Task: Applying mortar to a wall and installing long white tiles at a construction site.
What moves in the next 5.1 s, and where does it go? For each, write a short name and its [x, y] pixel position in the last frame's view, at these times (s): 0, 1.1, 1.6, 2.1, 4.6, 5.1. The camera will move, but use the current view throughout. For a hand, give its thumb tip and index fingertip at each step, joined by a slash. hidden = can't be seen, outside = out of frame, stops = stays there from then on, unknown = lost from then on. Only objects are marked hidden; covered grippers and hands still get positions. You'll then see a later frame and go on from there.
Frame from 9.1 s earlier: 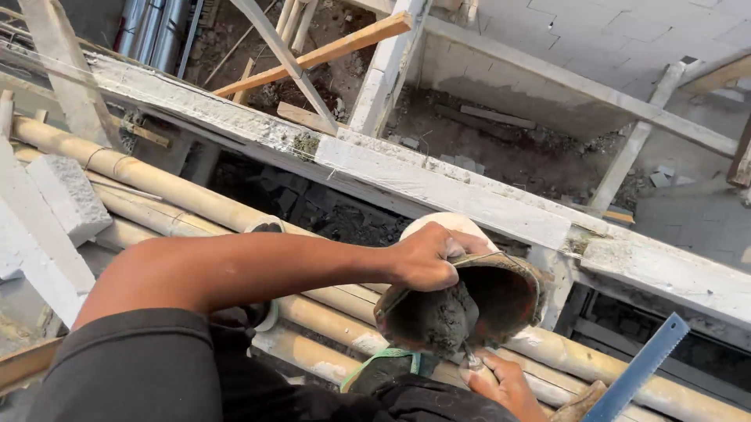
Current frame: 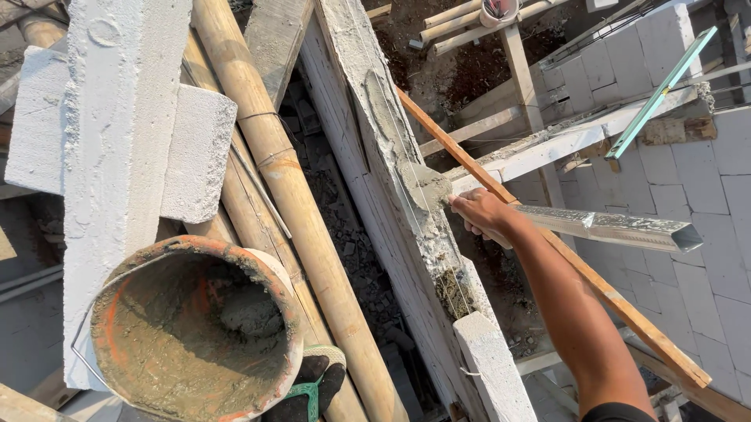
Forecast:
steel trowel with wooden handle: [432, 189] [407, 114] [457, 201] [448, 225] outside outside
right hand: [451, 197]/[457, 213] [422, 120]/[432, 142] [479, 206]/[487, 210] [475, 236]/[481, 235] outside outside

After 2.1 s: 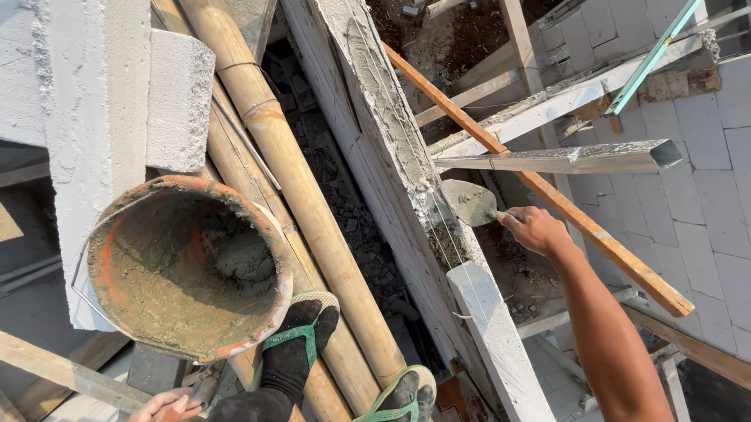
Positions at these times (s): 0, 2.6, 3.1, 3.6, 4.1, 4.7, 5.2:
mortar-caked orange and white bucket: [189, 267] hidden hidden [299, 161] [228, 263] [241, 261] [231, 267]
steel trowel with wooden handle: [476, 206] outside outside outside [535, 252] [493, 229] [527, 252]
right hand: [504, 217]/[511, 217] outside outside unknown

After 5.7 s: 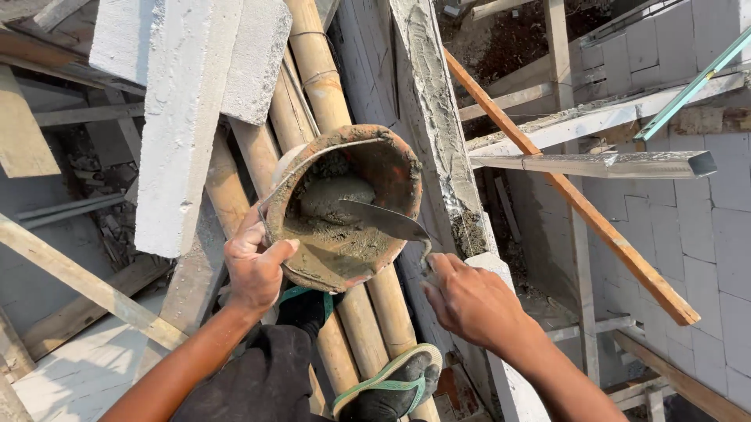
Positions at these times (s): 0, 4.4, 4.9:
mortar-caked orange and white bucket: [343, 209] hidden [276, 175]
steel trowel with wooden handle: [397, 227] [408, 116] [508, 108]
right hand: [431, 284]/[442, 260] [425, 133]/[429, 129] [487, 183]/[492, 161]

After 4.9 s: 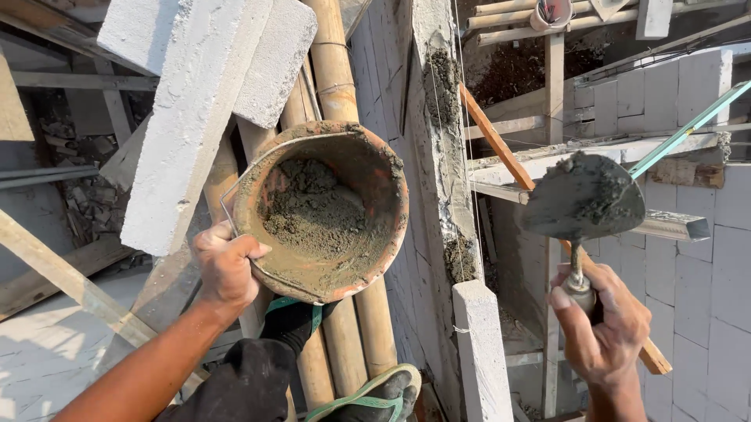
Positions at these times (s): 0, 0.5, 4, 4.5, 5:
mortar-caked orange and white bucket: [322, 212] [354, 241] hidden [292, 172] [286, 201]
steel trowel with wooden handle: [582, 213] [393, 245] [375, 151] [449, 205] [448, 299]
left hand: [258, 246]/[262, 218] [314, 265]/[308, 265] unknown
right hand: [548, 277]/[554, 257] [404, 271]/[417, 260] [368, 166]/[376, 170] [429, 238]/[431, 237] [453, 347]/[445, 337]

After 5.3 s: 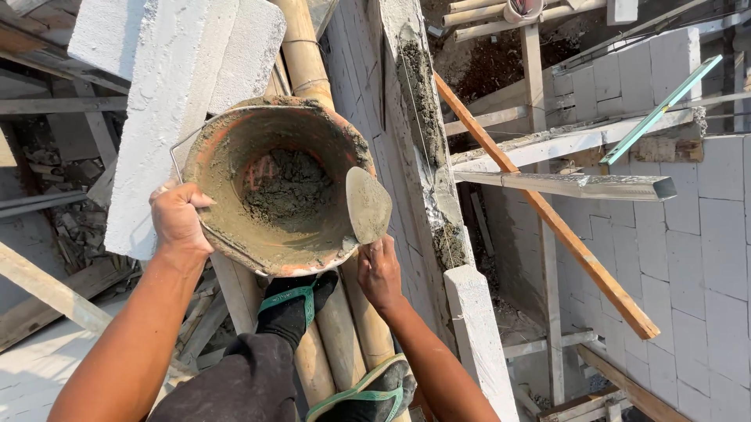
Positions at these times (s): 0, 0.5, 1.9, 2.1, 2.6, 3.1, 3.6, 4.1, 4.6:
mortar-caked orange and white bucket: [279, 188] [293, 193] [328, 237] [324, 235] [326, 227] [329, 212] [326, 201] [322, 201] [337, 207]
steel trowel with wooden handle: [370, 213] [361, 253] [325, 235] [331, 209] [315, 242] [324, 229] [328, 237] [336, 222] [321, 228]
left hand: [203, 199]/[186, 198] [237, 208]/[239, 208] [271, 219]/[264, 219] [280, 213]/[262, 214] [301, 211]/[305, 204] [307, 199]/[309, 195] [280, 197]/[263, 193] [277, 180]/[261, 177] [310, 191]/[296, 190]
right hand: [369, 261]/[373, 251] [399, 298]/[394, 265] [358, 271]/[360, 257] [354, 263]/[352, 234] [338, 278]/[334, 253] [340, 263]/[347, 245] [330, 233]/[329, 256] [337, 257]/[328, 267] [339, 267]/[344, 248]

